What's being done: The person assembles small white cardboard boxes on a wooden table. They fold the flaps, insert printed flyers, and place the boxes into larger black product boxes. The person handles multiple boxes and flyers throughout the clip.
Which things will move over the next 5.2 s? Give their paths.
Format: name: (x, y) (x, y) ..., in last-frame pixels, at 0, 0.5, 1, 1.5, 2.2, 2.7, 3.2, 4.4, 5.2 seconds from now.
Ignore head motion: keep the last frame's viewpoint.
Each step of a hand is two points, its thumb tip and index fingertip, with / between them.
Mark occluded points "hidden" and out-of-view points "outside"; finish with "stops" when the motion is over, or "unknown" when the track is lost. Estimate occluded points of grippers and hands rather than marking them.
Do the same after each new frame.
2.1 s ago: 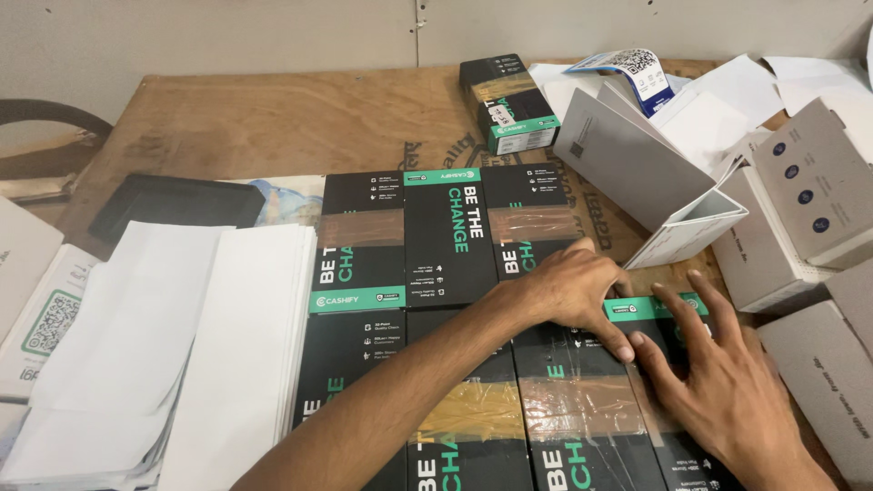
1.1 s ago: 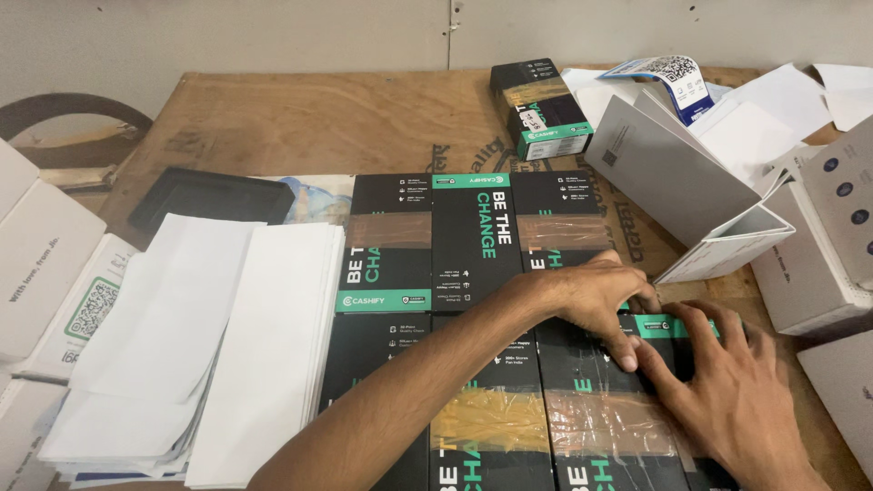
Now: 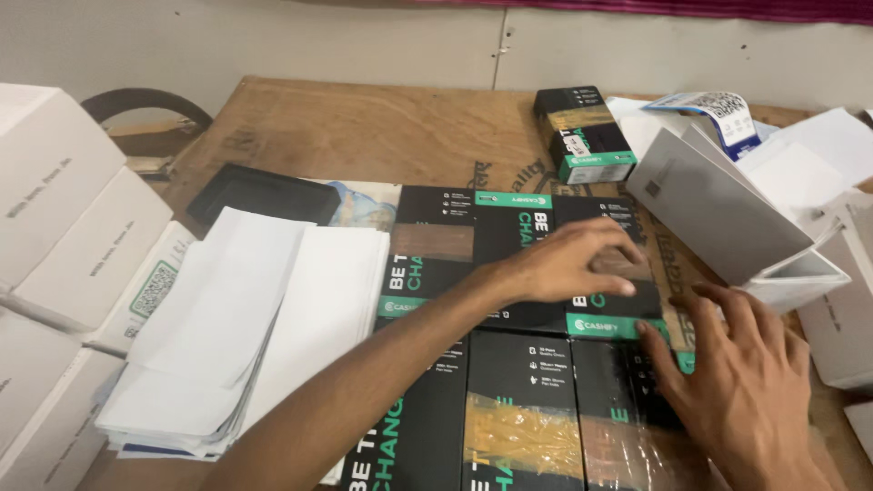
black Cashify box with yellow tape and white label: (582, 134) (582, 134) (583, 126) (572, 124) (534, 115) (480, 118) (477, 117) (443, 109) (472, 82)
black open box tray: (265, 200) (265, 200) (255, 198) (357, 133) (391, 119) (390, 117) (395, 125) (403, 89) (442, 82)
left hand: (631, 295)/(636, 262) (371, 163)/(357, 138) (347, 197)/(335, 171) (393, 186)/(402, 165) (378, 148)/(338, 145) (389, 149)/(340, 144) (377, 154)/(353, 156) (430, 131)/(401, 97) (450, 144)/(435, 100)
right hand: (646, 333)/(685, 303) (514, 165)/(534, 148) (560, 177)/(602, 146) (550, 179)/(589, 145) (523, 167)/(558, 139) (471, 175)/(501, 143) (467, 175)/(511, 139) (455, 138)/(487, 147) (480, 121)/(500, 125)

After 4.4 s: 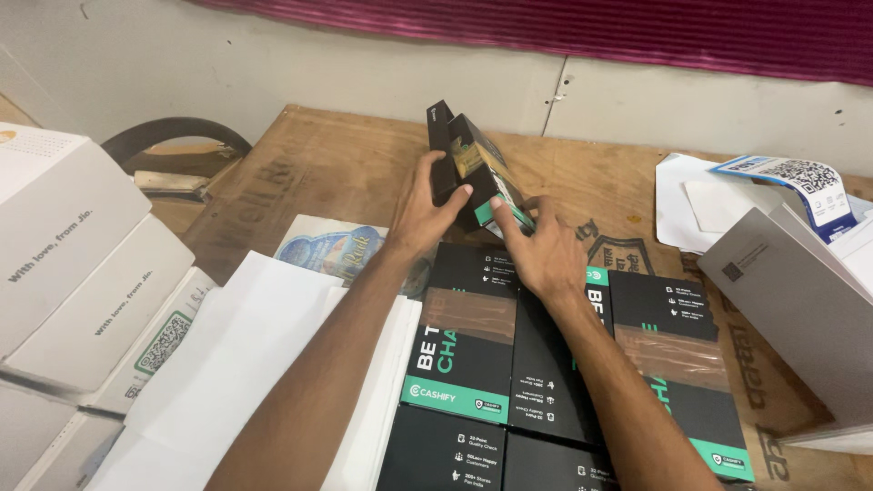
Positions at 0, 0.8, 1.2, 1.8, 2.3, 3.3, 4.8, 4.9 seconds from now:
black Cashify box with yellow tape and white label: (484, 172) (519, 146) (482, 168) (488, 146) stops
black open box tray: (442, 147) (486, 146) (466, 182) (466, 156) (466, 148) (464, 139) hidden hidden
left hand: (468, 188)/(438, 149) (488, 206)/(475, 158) (485, 194)/(461, 169) (477, 186)/(435, 140) (482, 204)/(470, 176) (484, 210)/(459, 149) (471, 192)/(481, 184) (471, 192)/(481, 182)
right hand: (495, 203)/(528, 209) (525, 188)/(544, 187) (521, 193)/(533, 186) (522, 196)/(524, 191) (524, 207)/(525, 193) (516, 209)/(522, 168) (472, 234)/(514, 165) (473, 234)/(520, 158)

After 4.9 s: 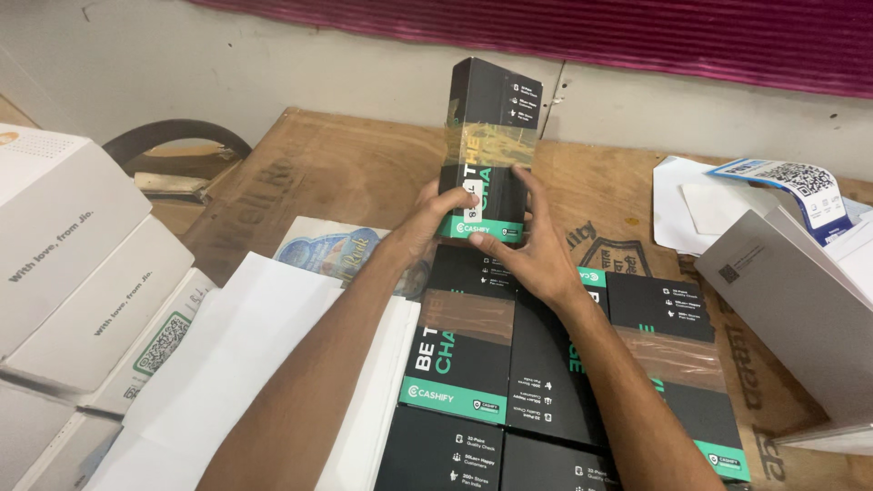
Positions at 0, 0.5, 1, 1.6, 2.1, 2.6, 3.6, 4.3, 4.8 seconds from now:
black Cashify box with yellow tape and white label: (492, 151) (496, 164) (512, 178) (502, 225) (492, 253) (489, 278) (473, 306) (468, 318) (465, 323)
left hand: (471, 196)/(481, 187) (483, 190)/(470, 191) (481, 189)/(475, 198) (472, 178)/(474, 180) (471, 179)/(466, 170) (472, 186)/(467, 197) (459, 213)/(458, 228) (455, 214)/(453, 235) (462, 220)/(456, 236)
right hand: (473, 238)/(520, 163) (473, 246)/(532, 171) (532, 196)/(574, 161) (532, 206)/(571, 163) (533, 200)/(549, 185) (532, 209)/(546, 207) (499, 233)/(511, 230) (489, 242)/(505, 237) (485, 243)/(503, 239)

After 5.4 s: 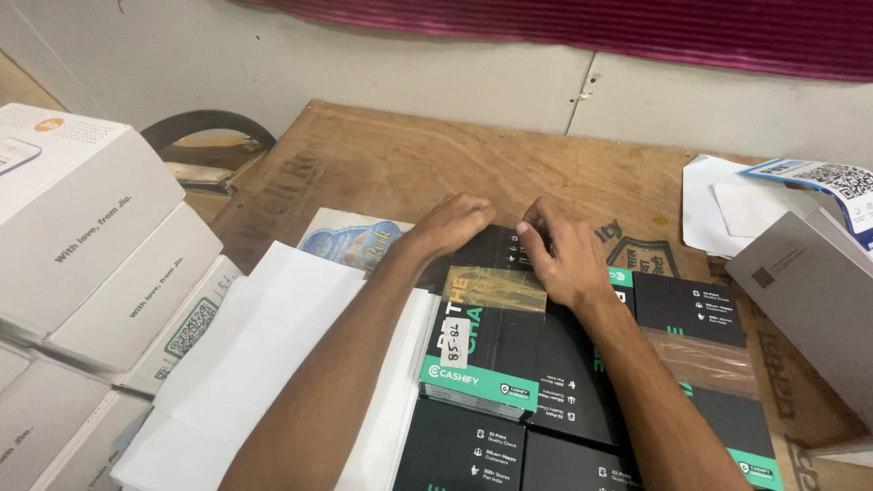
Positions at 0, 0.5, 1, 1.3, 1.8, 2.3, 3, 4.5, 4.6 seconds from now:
loose stack of white flyers: (229, 359) (229, 359) (229, 359) (229, 359) (229, 359) (229, 359) (229, 359) (247, 406) (244, 407)
left hand: (486, 211)/(477, 228) (485, 217)/(484, 232) (487, 214)/(476, 235) (495, 206)/(479, 223) (473, 204)/(454, 204) (397, 460)/(328, 363) (395, 485)/(363, 386) outside/(228, 438) (244, 490)/(221, 428)
right hand: (522, 226)/(531, 227) (527, 223)/(533, 229) (528, 220)/(533, 226) (519, 229)/(520, 233) (509, 237)/(519, 233) (433, 271)/(438, 240) (376, 321)/(385, 289) (292, 337)/(298, 298) (285, 341)/(305, 307)

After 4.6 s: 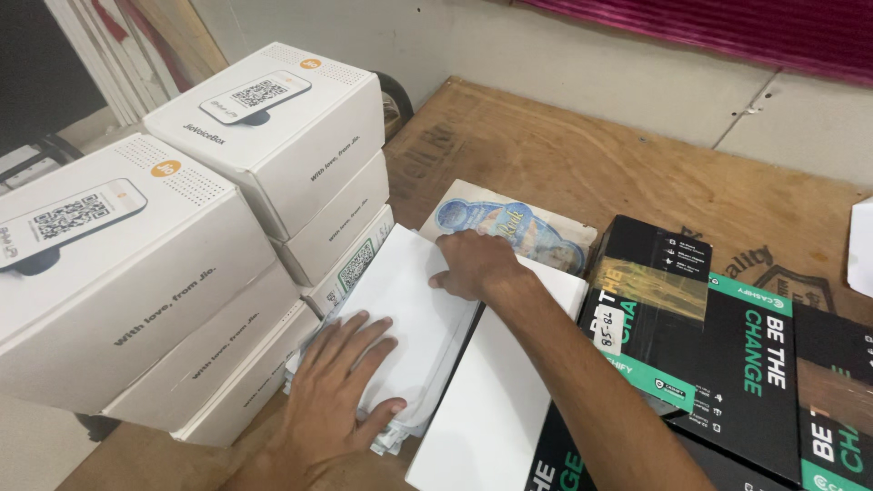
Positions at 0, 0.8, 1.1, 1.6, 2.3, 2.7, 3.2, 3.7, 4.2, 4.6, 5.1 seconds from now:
loose stack of white flyers: (391, 334) (394, 335) (411, 334) (395, 321) stops
left hand: (404, 402)/(388, 345) (376, 371)/(374, 338) (416, 327)/(405, 322) (861, 327)/(845, 273) (826, 338)/(812, 312) outside/(804, 255) outside/(762, 217) outside/(763, 206) outside/(753, 198) outside/(761, 198) outside/(762, 203)
right hand: (433, 285)/(449, 260) (426, 276)/(446, 236) (557, 246)/(573, 207) outside outside outside (871, 322)/outside (870, 310)/outside outside outside outside

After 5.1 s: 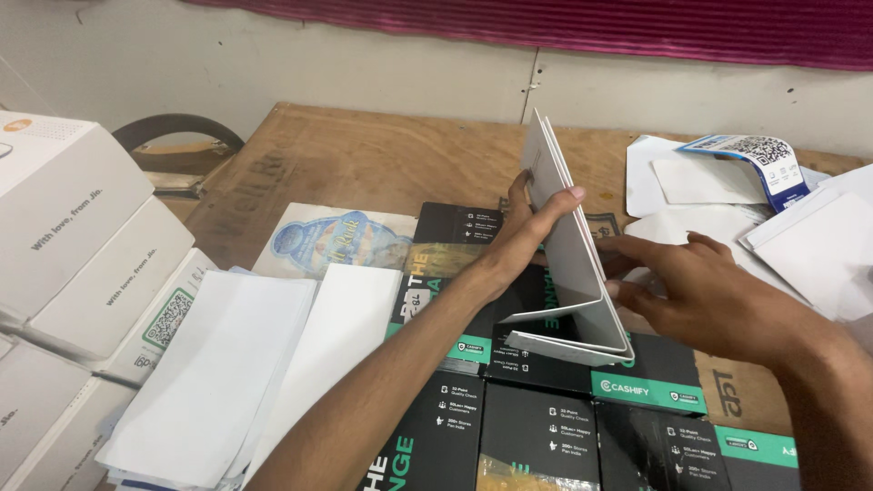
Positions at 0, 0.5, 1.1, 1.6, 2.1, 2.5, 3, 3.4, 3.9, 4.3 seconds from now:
white folded cardboard stand: hidden hidden (655, 245) (642, 290) (629, 272) (625, 279) (635, 289) (659, 279) (612, 301) (617, 316)
left hand: (577, 197)/(522, 175) (577, 207)/(531, 172) (564, 194)/(512, 169) (570, 196)/(509, 176) (541, 179)/(516, 162) (568, 194)/(513, 167) (567, 196)/(519, 174) (566, 194)/(514, 172) (566, 192)/(516, 171) (572, 197)/(519, 175)
right hand: (614, 294)/(605, 261) (598, 281)/(602, 255) (747, 226)/(724, 220) (671, 269)/(678, 284) (615, 339)/(654, 264) (596, 335)/(630, 255) (631, 264)/(641, 250) (668, 269)/(651, 246) (617, 274)/(607, 272) (615, 294)/(643, 284)

